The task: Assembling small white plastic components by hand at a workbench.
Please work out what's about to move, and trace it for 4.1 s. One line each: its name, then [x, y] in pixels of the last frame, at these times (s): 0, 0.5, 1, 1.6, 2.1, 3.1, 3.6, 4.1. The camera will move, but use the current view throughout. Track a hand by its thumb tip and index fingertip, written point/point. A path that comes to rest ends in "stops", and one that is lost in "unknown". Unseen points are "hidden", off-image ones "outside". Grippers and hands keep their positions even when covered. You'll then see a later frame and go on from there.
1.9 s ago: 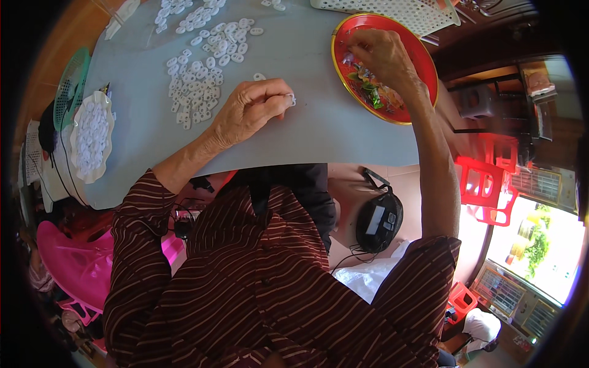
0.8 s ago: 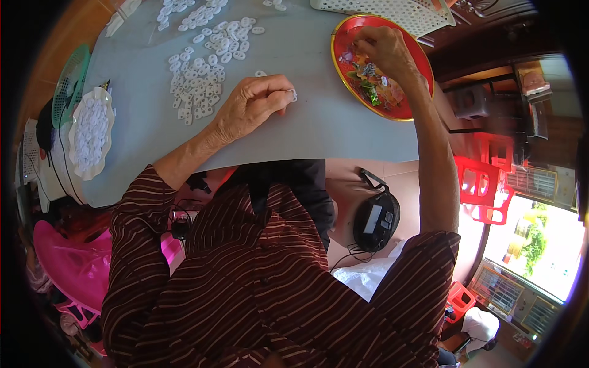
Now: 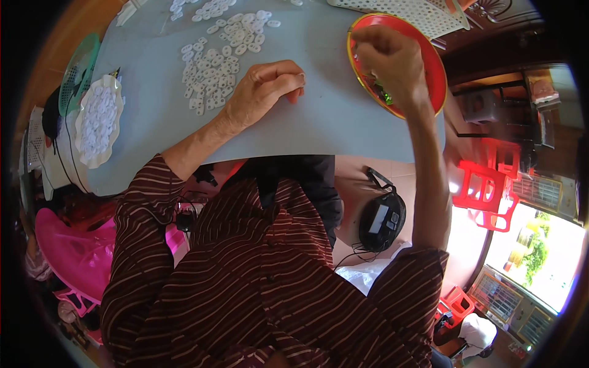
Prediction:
white oval plastic cover: hidden hidden hidden hidden hidden hidden [272, 59] [297, 61]
left hand: [300, 79]/[302, 90] [302, 78]/[303, 88] [306, 84]/[302, 93] [306, 84]/[305, 89] [304, 83]/[307, 91] [261, 54]/[268, 49] [265, 62]/[268, 57] [293, 59]/[297, 65]
right hand: [358, 51]/[357, 44] [321, 81]/[322, 68] [320, 83]/[321, 69] [313, 76]/[311, 83] [316, 73]/[314, 80] [312, 74]/[310, 76] [307, 76]/[308, 76] [305, 76]/[308, 69]

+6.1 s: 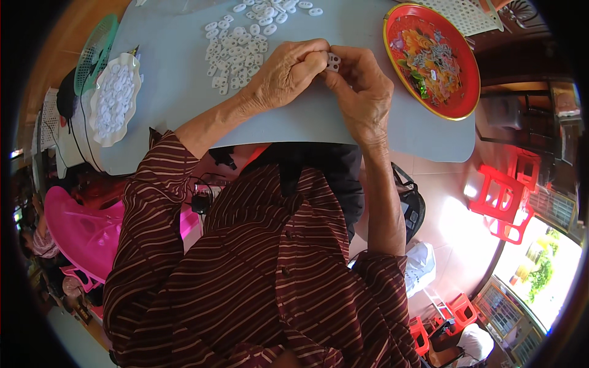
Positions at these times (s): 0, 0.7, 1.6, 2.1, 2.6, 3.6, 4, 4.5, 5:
white oval plastic cover: [333, 59] [334, 56] [332, 45] [330, 46] [331, 49] [333, 49] [336, 55] stops
right hand: [325, 76]/[335, 53] [327, 69]/[333, 53] [332, 65]/[332, 58] [335, 64]/[335, 58] [334, 66]/[344, 54] [339, 66]/[347, 53] [337, 68]/[345, 51] [325, 75]/[335, 49] [325, 74]/[335, 51]

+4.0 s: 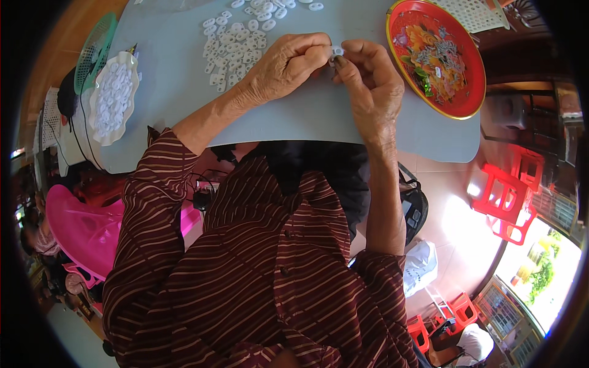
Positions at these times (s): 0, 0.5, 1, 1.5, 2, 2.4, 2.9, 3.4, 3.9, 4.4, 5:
white plastic base piece with holes: [333, 61] [333, 60] [334, 62] [336, 61] [338, 63] [339, 68] [343, 63] [408, 6] hidden hidden hidden
white oval plastic cover: [337, 51] [335, 52] [336, 54] [338, 57] [339, 59] [339, 66] [344, 60] [407, 3] hidden hidden hidden
left hand: [326, 52]/[317, 61] [325, 50]/[318, 56] [328, 49]/[320, 59] [329, 50]/[322, 58] [329, 53]/[324, 60] [329, 59]/[326, 67] [335, 53]/[329, 67] [340, 76]/[337, 78] [344, 108]/[345, 103] [338, 56]/[332, 80] [316, 40]/[316, 54]
right hand: [338, 63]/[347, 46] [326, 71]/[336, 44] [326, 70]/[336, 46] [330, 71]/[339, 52] [331, 73]/[340, 55] [331, 75]/[339, 59] [333, 71]/[341, 56] [413, 11]/[412, 5] outside [300, 9]/[300, 6] [421, 29]/[417, 25]

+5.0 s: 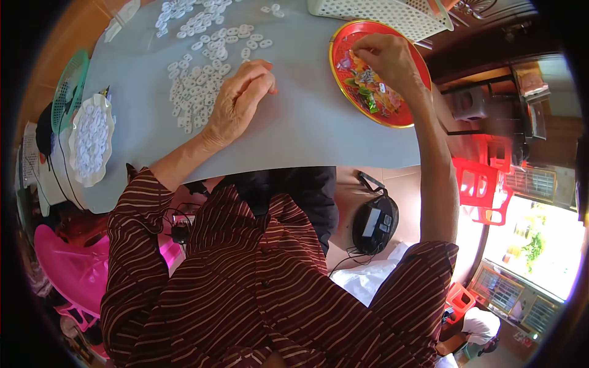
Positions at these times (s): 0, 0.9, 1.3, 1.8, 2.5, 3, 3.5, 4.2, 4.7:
white plastic base piece with holes: hidden [239, 89] [239, 89] [239, 89] [265, 84] [287, 81] [287, 83] [289, 82] [290, 88]
left hand: [266, 78]/[267, 90] [236, 65]/[240, 59] [237, 94]/[234, 87] [233, 91]/[238, 81] [262, 91]/[261, 85] [286, 85]/[289, 88] [286, 86]/[286, 91] [287, 89]/[287, 91] [286, 91]/[286, 97]
right hand: [363, 49]/[360, 45] [312, 78]/[310, 69] [282, 98]/[285, 94] [282, 98]/[286, 95] [290, 88]/[293, 87] [299, 81]/[299, 69] [298, 77]/[301, 67] [293, 78]/[296, 85] [296, 81]/[295, 85]

